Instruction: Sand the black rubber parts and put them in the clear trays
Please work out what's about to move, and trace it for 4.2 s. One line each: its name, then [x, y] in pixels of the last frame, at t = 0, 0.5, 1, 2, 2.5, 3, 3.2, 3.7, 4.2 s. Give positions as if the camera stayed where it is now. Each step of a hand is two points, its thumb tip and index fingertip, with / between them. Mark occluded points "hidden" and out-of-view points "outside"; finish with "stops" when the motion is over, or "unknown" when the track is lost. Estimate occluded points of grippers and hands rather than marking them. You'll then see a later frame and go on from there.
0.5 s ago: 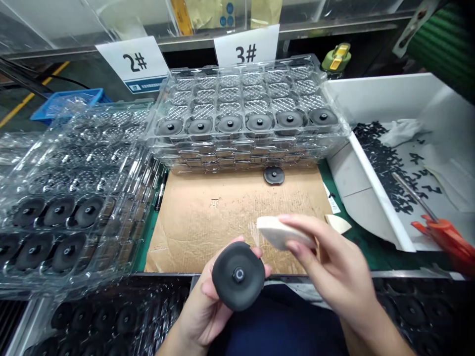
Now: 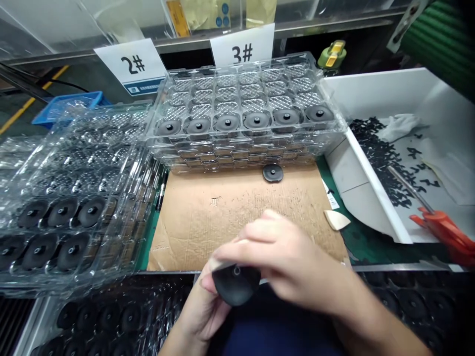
black rubber part: [236, 279] [233, 256] [225, 252] [229, 276] [223, 270] [221, 275] [214, 254] [221, 261] [209, 261]
white sanding sponge: [218, 263] [199, 283] [200, 276] [202, 263] [264, 225] [198, 245] [229, 296] [213, 260] [221, 277]
left hand: [225, 271]/[240, 245] [225, 251]/[247, 262] [202, 258]/[221, 228] [211, 266]/[227, 234] [192, 282]/[224, 240] [213, 269]/[220, 237] [203, 272]/[208, 231] [211, 267]/[212, 230] [201, 267]/[207, 234]
right hand: [246, 266]/[213, 267] [224, 280]/[196, 271] [260, 242]/[248, 235] [244, 254]/[213, 253] [269, 236]/[258, 219] [233, 279]/[211, 255] [248, 291]/[228, 269] [251, 280]/[232, 248] [233, 287]/[207, 271]

